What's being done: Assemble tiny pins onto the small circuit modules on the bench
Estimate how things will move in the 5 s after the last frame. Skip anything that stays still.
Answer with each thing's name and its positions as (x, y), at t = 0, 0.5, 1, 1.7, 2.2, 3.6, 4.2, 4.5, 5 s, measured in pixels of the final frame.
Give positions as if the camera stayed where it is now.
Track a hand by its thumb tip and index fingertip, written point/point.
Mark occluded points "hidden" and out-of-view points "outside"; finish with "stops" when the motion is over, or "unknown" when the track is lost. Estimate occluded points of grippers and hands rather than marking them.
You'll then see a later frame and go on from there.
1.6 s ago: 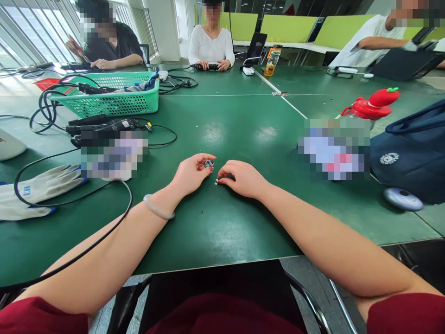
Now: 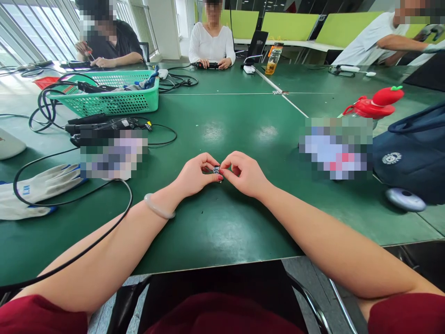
tiny metal pin: (220, 181) (220, 181) (220, 181) (220, 181) (220, 181) (220, 181) (220, 181) (219, 180) (224, 173)
right hand: (222, 171)/(222, 173) (224, 170)/(224, 174) (226, 170)/(226, 170) (228, 170)/(227, 174) (225, 171)/(223, 175) (225, 166)/(223, 169) (221, 180)/(222, 183) (223, 175)/(225, 180) (228, 171)/(228, 175)

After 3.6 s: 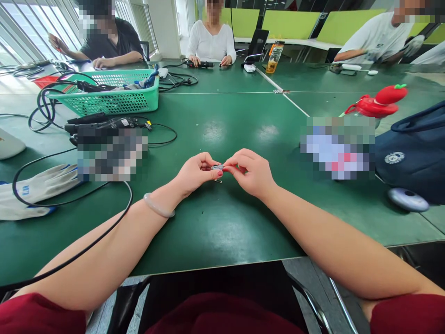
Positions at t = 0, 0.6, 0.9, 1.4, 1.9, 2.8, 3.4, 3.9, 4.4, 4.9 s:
small blue circuit module: (217, 167) (215, 165) (217, 167) (218, 169) (216, 171) (216, 167) (207, 162) hidden hidden hidden
tiny metal pin: (220, 181) (220, 181) (219, 180) (225, 173) (221, 168) hidden hidden hidden hidden hidden
left hand: (226, 174)/(213, 168) (223, 171)/(212, 165) (224, 174)/(215, 166) (224, 177)/(214, 168) (224, 178)/(215, 170) (223, 172)/(217, 164) (211, 164)/(211, 158) (165, 157)/(166, 154) (165, 152)/(167, 151) (208, 158)/(211, 154)
right hand: (225, 166)/(223, 169) (221, 180)/(223, 183) (223, 175)/(225, 180) (228, 171)/(229, 175) (224, 169)/(223, 173) (222, 170)/(222, 168) (218, 169)/(221, 165) (232, 160)/(229, 160) (232, 162)/(229, 163) (225, 177)/(222, 170)

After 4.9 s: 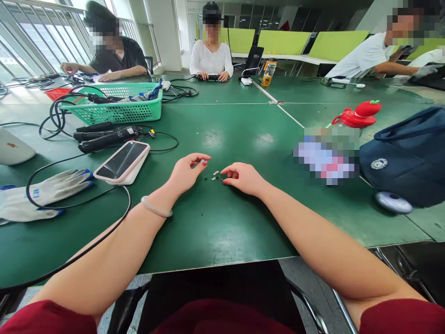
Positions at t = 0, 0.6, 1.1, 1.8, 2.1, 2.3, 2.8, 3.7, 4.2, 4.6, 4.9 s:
small blue circuit module: (204, 161) (209, 169) (212, 170) (212, 170) (213, 170) (216, 173) (217, 172) (217, 172) (216, 172) stops
left hand: (208, 164)/(210, 160) (210, 166)/(215, 166) (212, 172)/(218, 168) (214, 174)/(217, 168) (214, 176)/(218, 167) (218, 179)/(222, 168) (219, 178)/(223, 168) (218, 177)/(224, 169) (221, 180)/(224, 168) (219, 181)/(223, 169) (215, 177)/(220, 168)
right hand: (224, 182)/(221, 175) (217, 184)/(214, 178) (218, 185)/(216, 184) (220, 186)/(219, 186) (222, 176)/(222, 180) (222, 171)/(223, 176) (222, 171)/(222, 176) (220, 173)/(221, 178) (220, 172)/(221, 177) (218, 176)/(219, 178) (219, 177)/(216, 174)

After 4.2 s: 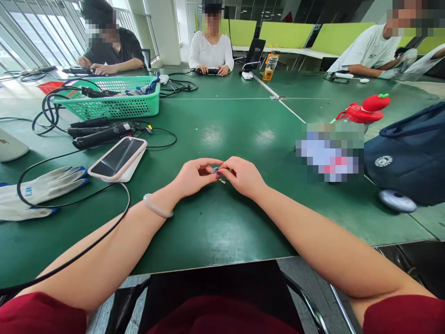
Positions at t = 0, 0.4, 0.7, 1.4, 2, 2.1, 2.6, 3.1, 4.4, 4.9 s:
left hand: (220, 178)/(223, 165) (218, 179)/(223, 166) (214, 175)/(219, 165) (217, 175)/(218, 169) (218, 179)/(213, 171) (218, 179)/(212, 171) (215, 177)/(211, 170) (215, 176)/(214, 171) (219, 180)/(218, 174) (215, 176)/(214, 169)
right hand: (219, 170)/(220, 175) (217, 173)/(218, 176) (218, 175)/(215, 171) (222, 182)/(221, 181) (223, 177)/(222, 181) (223, 176)/(222, 179) (228, 174)/(226, 176) (231, 178)/(232, 181) (221, 172)/(218, 177) (225, 185)/(222, 184)

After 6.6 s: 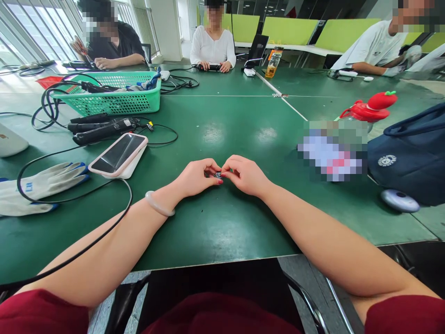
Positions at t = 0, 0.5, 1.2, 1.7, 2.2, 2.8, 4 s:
small blue circuit module: (218, 174) (219, 175) (214, 167) (215, 165) (217, 164) (217, 168) (218, 173)
left hand: (222, 182)/(220, 175) (223, 182)/(221, 174) (217, 172)/(212, 166) (221, 172)/(216, 165) (220, 171)/(217, 162) (222, 174)/(218, 164) (221, 180)/(218, 170)
right hand: (223, 172)/(224, 176) (222, 174)/(227, 172) (221, 170)/(218, 171) (222, 167)/(217, 167) (225, 175)/(223, 172) (223, 180)/(222, 177) (233, 167)/(233, 171)

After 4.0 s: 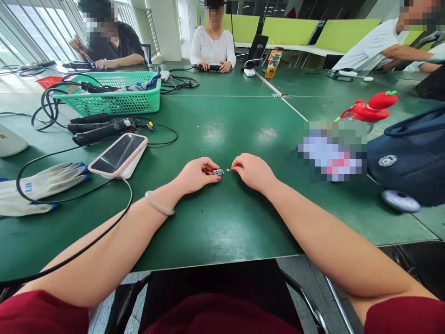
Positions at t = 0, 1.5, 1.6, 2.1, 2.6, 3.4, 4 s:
small blue circuit module: hidden hidden hidden hidden hidden (192, 159) (212, 163)
left hand: (221, 180)/(218, 170) (221, 173)/(225, 166) (215, 172)/(220, 164) (157, 156)/(163, 152) (160, 155)/(161, 150) (193, 158)/(196, 160) (220, 164)/(221, 166)
right hand: (234, 167)/(233, 171) (216, 175)/(221, 173) (216, 176)/(220, 173) (224, 172)/(221, 170) (226, 171)/(222, 171) (222, 176)/(221, 176) (222, 177)/(222, 174)

